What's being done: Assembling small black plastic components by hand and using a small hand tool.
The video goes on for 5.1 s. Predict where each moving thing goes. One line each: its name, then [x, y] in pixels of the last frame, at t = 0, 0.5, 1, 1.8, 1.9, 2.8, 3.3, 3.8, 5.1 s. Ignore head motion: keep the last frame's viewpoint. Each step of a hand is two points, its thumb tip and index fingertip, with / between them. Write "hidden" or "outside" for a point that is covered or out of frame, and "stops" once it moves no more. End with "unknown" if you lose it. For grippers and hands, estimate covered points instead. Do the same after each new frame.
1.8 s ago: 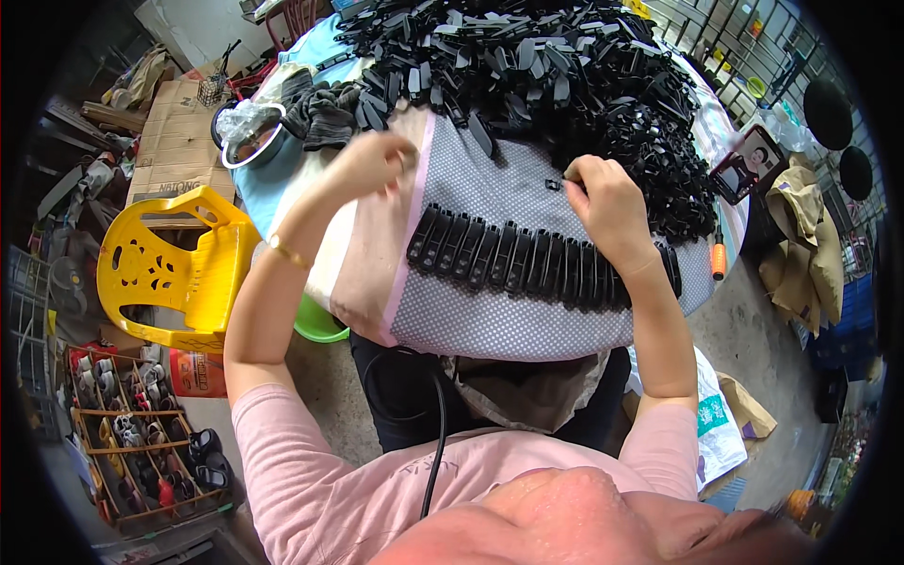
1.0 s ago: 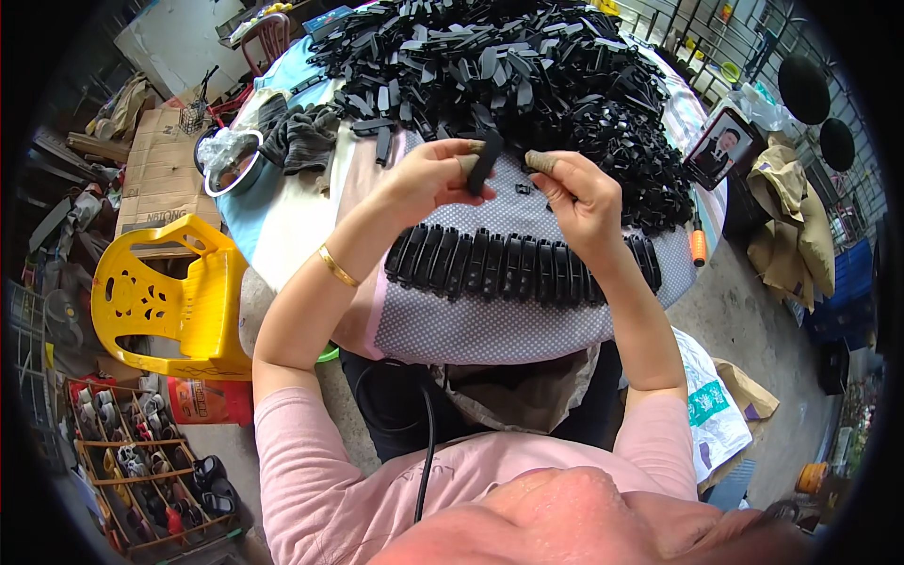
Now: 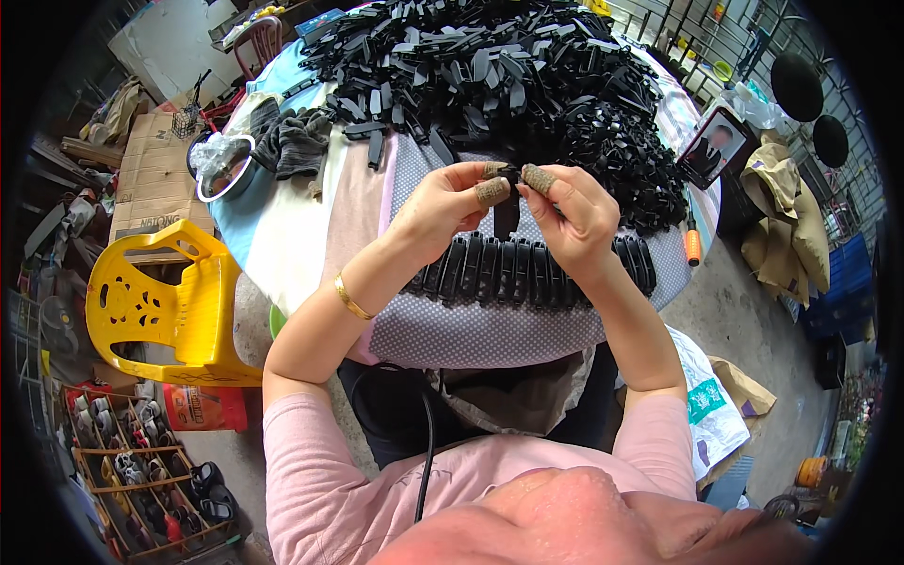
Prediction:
long black plastic clip: [506, 202] [505, 203] [493, 207] [380, 248] stops
long black plastic clip: [376, 148] [376, 148] [376, 148] [376, 148] [376, 148] [494, 188] [518, 202] [500, 211] [363, 244]
small black plastic fitting: hidden hidden hidden hidden [519, 203] [506, 181] [525, 171] [496, 171] hidden
left hand: [503, 187]/[509, 180] [493, 179]/[502, 166] [487, 179]/[494, 168] [375, 229]/[386, 210] [375, 218]/[385, 204] [494, 190]/[501, 168] [506, 198]/[516, 180] [495, 191]/[504, 178] [435, 155]/[447, 140]
right hand: [526, 185]/[530, 173] [521, 188]/[515, 170] [504, 209]/[505, 186] [533, 205]/[516, 195] [534, 205]/[520, 197] [518, 185]/[521, 177] [531, 180]/[540, 177] [513, 206]/[511, 188] [528, 181]/[525, 166]

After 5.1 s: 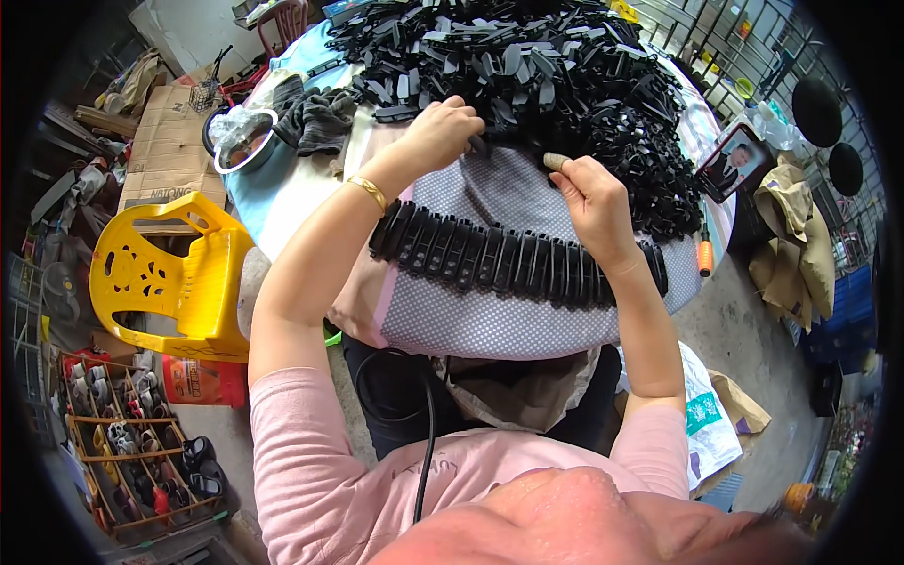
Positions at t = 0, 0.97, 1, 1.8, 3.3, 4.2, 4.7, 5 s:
long black plastic clip: [476, 143] [538, 196] [537, 195] [383, 184] [372, 219] stops
long black plastic clip: hidden hidden hidden hidden [453, 124] [532, 202] [527, 198] [517, 202]
left hand: [462, 144]/[475, 130] [535, 196]/[538, 166] [536, 197]/[540, 165] [372, 181]/[386, 162] [447, 125]/[446, 121] [535, 205]/[539, 183] [528, 199]/[536, 178] [516, 206]/[525, 183]
right hand: [555, 178]/[552, 162] [555, 184]/[562, 175] [554, 184]/[562, 175] [584, 187]/[583, 178] [568, 177]/[557, 164] [555, 188]/[560, 180] [547, 197]/[543, 183] [539, 210]/[533, 193]

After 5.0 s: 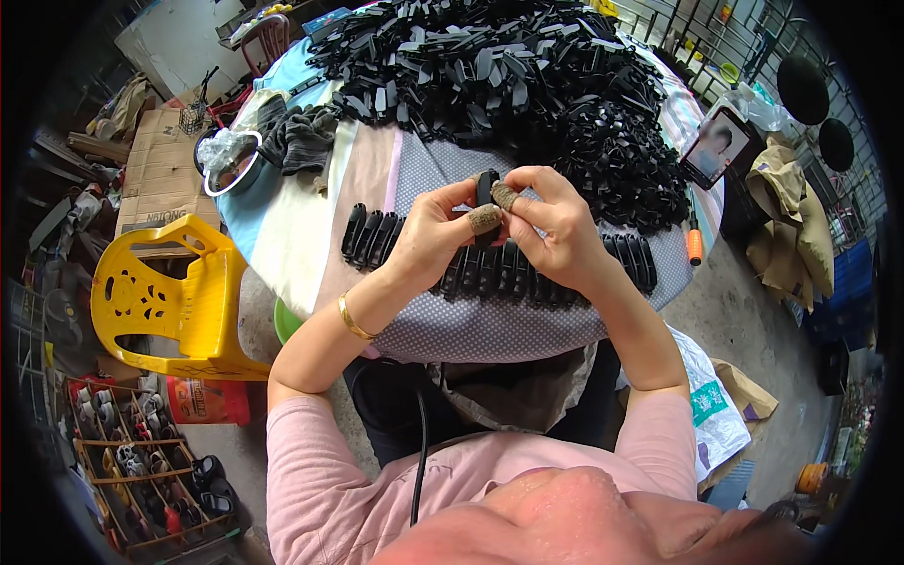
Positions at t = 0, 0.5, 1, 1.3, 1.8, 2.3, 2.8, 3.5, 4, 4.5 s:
orange-handled screwdriver: [694, 236] [694, 236] [694, 236] [694, 236] [703, 239] [678, 223] [677, 215] [653, 206] [635, 203] [618, 202]
long black plastic clip: [487, 206] [470, 211] [330, 214] [337, 235] stops
left hand: [491, 210]/[500, 187] [467, 207]/[476, 185] [325, 208]/[324, 187] [336, 228]/[341, 220] [569, 161]/[562, 128] [717, 207]/[700, 212] [705, 188]/[696, 194] [671, 167]/[673, 178] [654, 158]/[660, 169] [645, 164]/[651, 171]
right hand: [513, 212]/[506, 196] [599, 157]/[595, 141] [679, 225]/[691, 206] [700, 233]/[703, 211] [696, 185]/[678, 200] [668, 189]/[655, 194] [661, 186]/[652, 191] [628, 179]/[620, 191] [613, 175]/[609, 192] [601, 178]/[599, 197]

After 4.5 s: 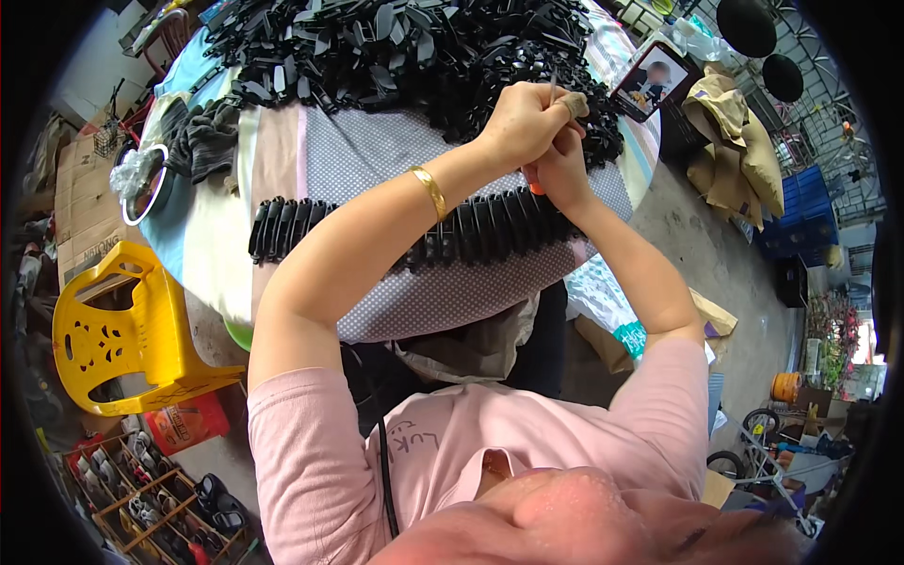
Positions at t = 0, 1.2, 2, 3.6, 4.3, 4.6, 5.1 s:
orange-handled screwdriver: [541, 162] [497, 173] [465, 189] [405, 194] [363, 199] [359, 204] [331, 217]
left hand: [572, 104]/[580, 110] [539, 96]/[545, 109] [520, 106]/[523, 117] [462, 106]/[469, 112] [419, 97]/[430, 105] [414, 105]/[426, 111] [382, 114]/[397, 115]
right hand: [524, 123]/[523, 143] [488, 125]/[483, 135] [468, 128]/[466, 147] [409, 133]/[410, 147] [373, 136]/[375, 158] [371, 134]/[371, 148] [341, 149]/[345, 164]

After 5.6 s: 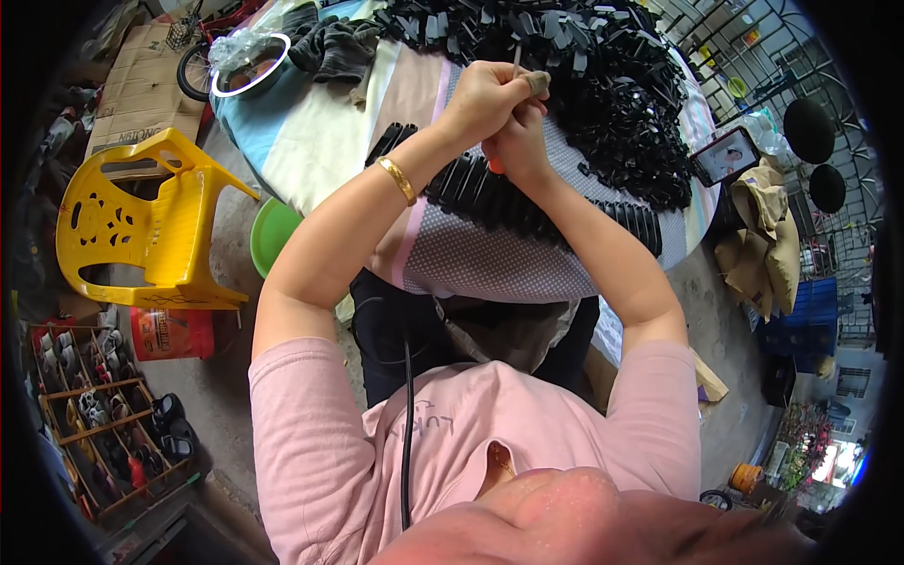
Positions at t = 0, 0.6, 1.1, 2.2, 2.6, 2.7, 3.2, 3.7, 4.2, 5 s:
orange-handled screwdriver: [500, 144] [487, 134] [480, 133] [459, 112] [453, 122] [453, 120] [440, 116] [450, 117] [425, 114] [414, 105]
left hand: [536, 82]/[542, 93] [508, 68]/[518, 79] [508, 58]/[514, 73] [489, 41]/[493, 52] [478, 57]/[485, 69] [477, 50]/[484, 62] [460, 52]/[474, 61] [481, 56]/[483, 68] [446, 43]/[455, 53] [433, 40]/[442, 50]
right hand: [491, 98]/[485, 112] [469, 89]/[463, 105] [461, 86]/[457, 101] [435, 66]/[433, 87] [438, 77]/[432, 94] [436, 74]/[432, 96] [427, 68]/[421, 88] [432, 69]/[430, 93] [406, 69]/[405, 86] [398, 57]/[395, 76]

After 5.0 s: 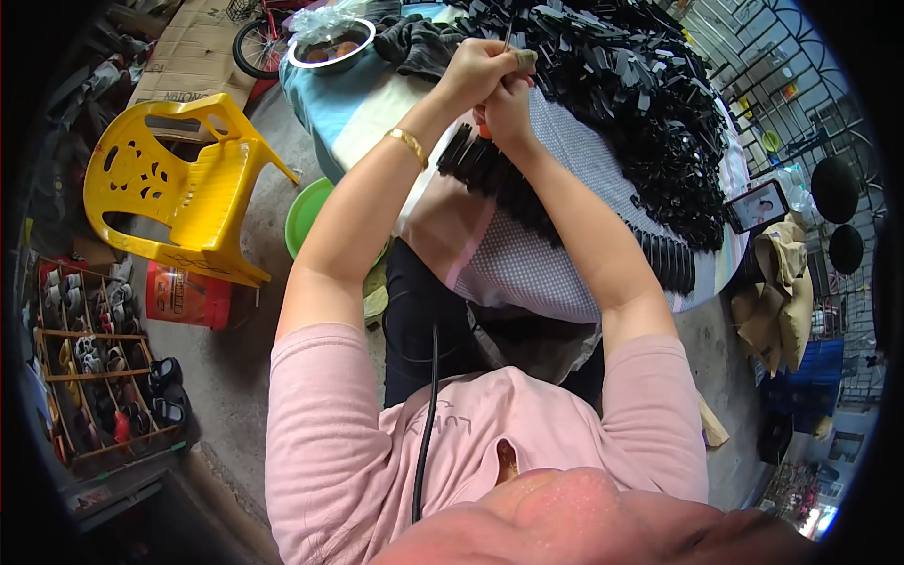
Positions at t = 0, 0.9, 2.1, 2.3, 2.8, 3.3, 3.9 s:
orange-handled screwdriver: [490, 114] [469, 110] [542, 121] stops
batch of assembled black clips: [654, 257] [654, 257] [640, 258] [644, 277] [566, 313] hidden hidden
batch of assembled black clips: [476, 167] [476, 167] [476, 167] [476, 167] [476, 167] [476, 167] [518, 241]
left hand: [521, 57]/[525, 68] [496, 50]/[505, 60] [593, 279]/[617, 206] [615, 304]/[645, 248] [577, 363]/[602, 356] [551, 208]/[558, 182] [551, 241]/[562, 204]
right hand: [485, 66]/[479, 83] [455, 63]/[452, 79] [653, 267]/[675, 250] [642, 292]/[667, 274] [586, 355]/[618, 328] [620, 335]/[623, 329] [564, 297]/[583, 244]

